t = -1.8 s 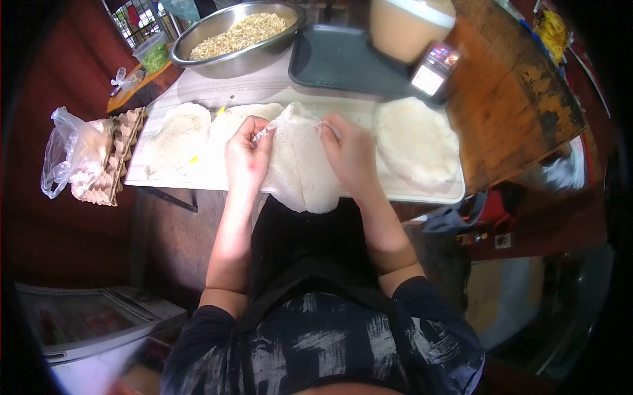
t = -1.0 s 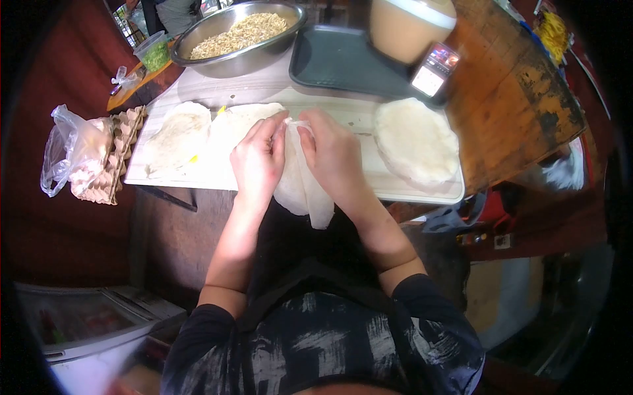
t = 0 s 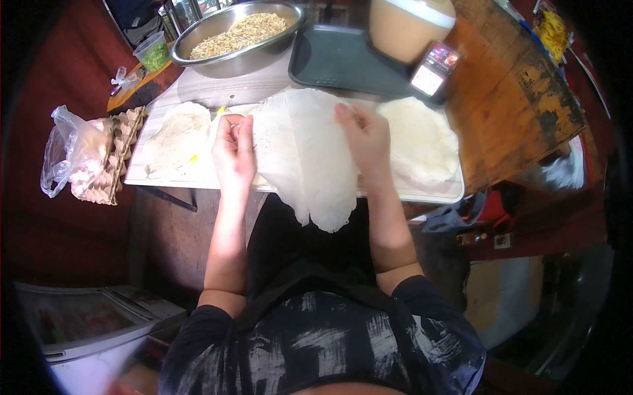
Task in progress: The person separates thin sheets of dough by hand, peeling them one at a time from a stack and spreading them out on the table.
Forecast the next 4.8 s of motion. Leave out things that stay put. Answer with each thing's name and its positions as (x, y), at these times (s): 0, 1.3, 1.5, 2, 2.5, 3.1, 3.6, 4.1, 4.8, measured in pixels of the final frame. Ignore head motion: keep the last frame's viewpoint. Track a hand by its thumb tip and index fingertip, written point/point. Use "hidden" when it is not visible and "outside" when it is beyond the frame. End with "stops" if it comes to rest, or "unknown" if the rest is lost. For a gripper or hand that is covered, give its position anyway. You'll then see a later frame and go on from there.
thin translucent dough sheet: (285, 156) (205, 213) (265, 185) (390, 124) (415, 139) (414, 145) (414, 145) hidden hidden
thin translucent dough sheet: (326, 160) (325, 163) (325, 163) (325, 163) (325, 163) (325, 163) (318, 178) (415, 134) (419, 141)
left hand: (248, 118)/(249, 124) (221, 142)/(220, 143) (258, 115)/(258, 115) (262, 109)/(262, 97) (247, 130)/(248, 123) (280, 199)/(281, 208) (287, 183)/(291, 148) (368, 115)/(366, 110) (401, 111)/(398, 104)
right hand: (337, 105)/(338, 120) (286, 158)/(292, 112) (302, 172)/(290, 129) (402, 84)/(397, 73) (441, 125)/(447, 113) (361, 185)/(350, 160) (342, 176)/(337, 167) (456, 123)/(451, 120) (448, 120)/(450, 116)

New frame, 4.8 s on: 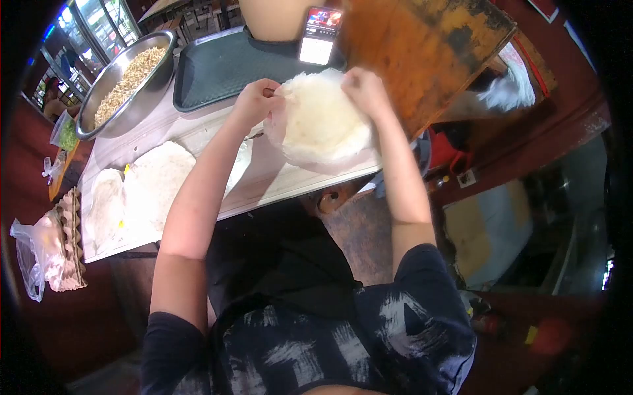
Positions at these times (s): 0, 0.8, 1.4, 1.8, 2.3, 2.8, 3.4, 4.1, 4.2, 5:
dough sheets with yellow tag: (156, 188) (156, 188) (156, 188) (156, 188) (156, 188) (156, 188) (156, 188) (156, 188) (157, 194) (194, 194)
left hand: (284, 97)/(282, 91) (334, 123)/(339, 103) (335, 127)/(336, 106) unknown
right hand: (344, 84)/(347, 78) (351, 139)/(342, 130) (351, 137)/(353, 129) (352, 137)/(352, 130) (365, 137)/(366, 131) (388, 147)/(386, 145) (234, 176)/(221, 164) (187, 208)/(178, 203) (182, 205)/(174, 202) (214, 230)/(205, 218)

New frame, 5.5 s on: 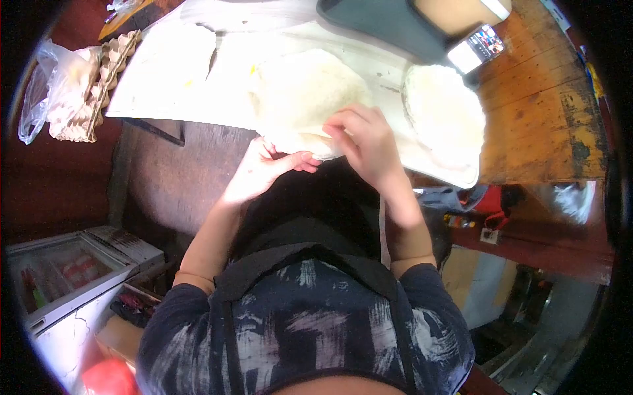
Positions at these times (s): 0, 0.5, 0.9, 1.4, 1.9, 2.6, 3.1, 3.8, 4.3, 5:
dough sheets with yellow tag: (310, 101) (308, 97) (312, 95) (315, 91) (317, 88) (311, 81) (312, 84) (352, 78) (390, 62) (413, 23)
round layered dough sheets: hidden hidden hidden hidden hidden (300, 118) (300, 133) (292, 107) (280, 85) (153, 68)
left hand: (306, 155)/(315, 145) (300, 143)/(309, 137) (299, 141)/(311, 138) (308, 144)/(317, 130) (278, 113)/(267, 118) (266, 107)/(255, 83) (272, 99)/(260, 68) (255, 88)/(241, 67) (220, 73)/(224, 63) (113, 70)/(93, 68)
right hand: (330, 131)/(330, 126) (310, 135)/(309, 128) (314, 112)/(316, 108) (332, 92)/(335, 90) (316, 105)/(311, 96) (341, 72)/(336, 59) (308, 93)/(301, 85) (402, 65)/(400, 63) (445, 58)/(443, 53) (458, 19)/(463, 9)

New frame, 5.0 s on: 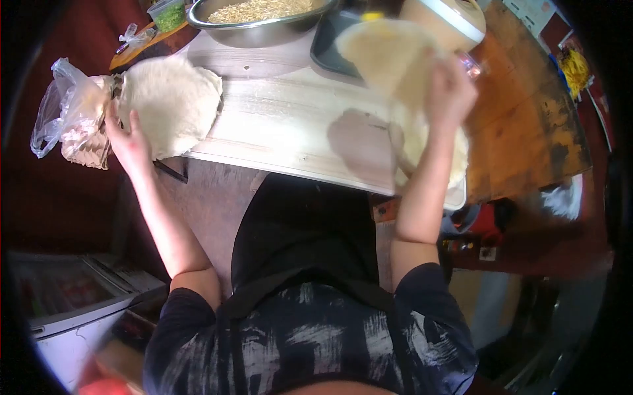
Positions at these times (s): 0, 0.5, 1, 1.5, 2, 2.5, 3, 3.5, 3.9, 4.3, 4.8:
dough sheets with yellow tag: (394, 64) (314, 142) (314, 137) (315, 136) (316, 135) (319, 140) (315, 142) (316, 141) (314, 149) (322, 143) (307, 124)
round layered dough sheets: (166, 107) (178, 116) stops
left hand: (132, 105)/(113, 100) (274, 160)/(286, 167) (293, 178)/(301, 175) (301, 175)/(309, 174) (299, 174)/(306, 171) (299, 176)/(305, 175) (298, 160)/(296, 154) (289, 157)/(286, 152) (289, 128)/(286, 123) (308, 109)/(302, 106) (276, 99)/(272, 108)
right hand: (429, 58)/(433, 47) (330, 181)/(331, 164) (306, 182)/(308, 169) (311, 174)/(315, 168) (316, 157)/(320, 156) (327, 144)/(330, 143) (316, 150)/(320, 148) (353, 108)/(358, 112) (346, 123)/(353, 127) (328, 120)/(338, 112) (376, 103)/(378, 106)

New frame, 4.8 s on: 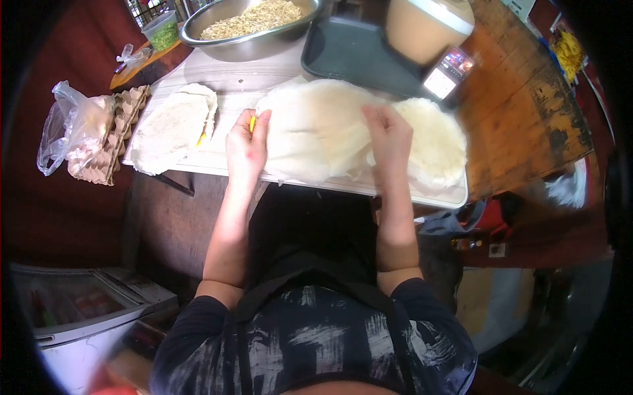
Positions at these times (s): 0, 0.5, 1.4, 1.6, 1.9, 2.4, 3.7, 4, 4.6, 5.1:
dough sheets with yellow tag: (297, 133) (294, 141) (254, 121) (253, 108) (246, 108) (229, 134) stops
round pale dough sheets: (351, 126) (336, 137) (359, 124) (363, 119) (366, 110) (397, 136) (316, 166) (312, 165) (309, 162) (308, 158)
left hand: (267, 111)/(264, 119) (290, 117)/(288, 119) (204, 90)/(209, 102) (198, 87)/(203, 99) (192, 79)/(196, 93) (280, 128)/(258, 83) (322, 199)/(325, 193) (303, 198)/(307, 191) (298, 193)/(301, 193) (277, 178)/(278, 185)
right hand: (365, 106)/(367, 110) (339, 111)/(339, 109) (401, 99)/(398, 108) (412, 100)/(408, 111) (424, 102)/(419, 110) (424, 97)/(421, 95) (331, 196)/(330, 187) (317, 194)/(315, 184) (307, 186)/(312, 176) (288, 176)/(287, 164)

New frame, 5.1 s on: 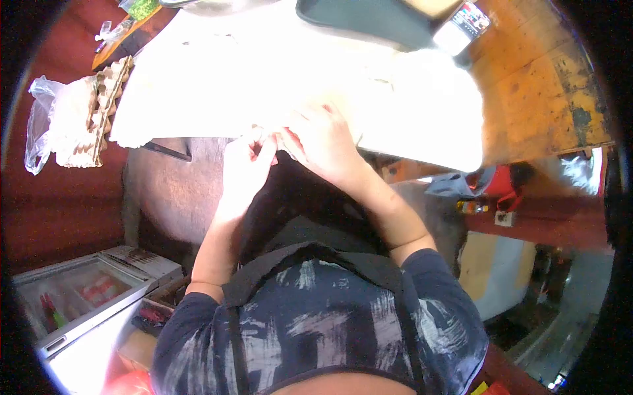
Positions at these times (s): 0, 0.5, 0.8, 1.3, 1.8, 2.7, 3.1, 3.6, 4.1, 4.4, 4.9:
round pale dough sheets: (307, 111) (308, 109) (310, 109) (313, 108) (311, 111) (314, 110) (314, 110) (311, 118) (309, 123) (306, 124) (303, 123)
left hand: (272, 135)/(273, 143) (268, 130)/(265, 137) (269, 112)/(264, 115) (258, 112)/(260, 116) (266, 109)/(250, 80) (269, 109)/(266, 78) (265, 102)/(262, 78) (273, 102)/(276, 76) (276, 106)/(282, 88) (272, 101)/(278, 74) (265, 102)/(270, 79)
right hand: (283, 132)/(282, 118) (288, 121)/(291, 112) (276, 116)/(280, 108) (285, 100)/(288, 101) (273, 107)/(273, 105) (283, 103)/(283, 100) (298, 91)/(302, 88) (291, 95)/(292, 92) (297, 90)/(297, 86) (296, 92)/(294, 86) (310, 84)/(310, 81)

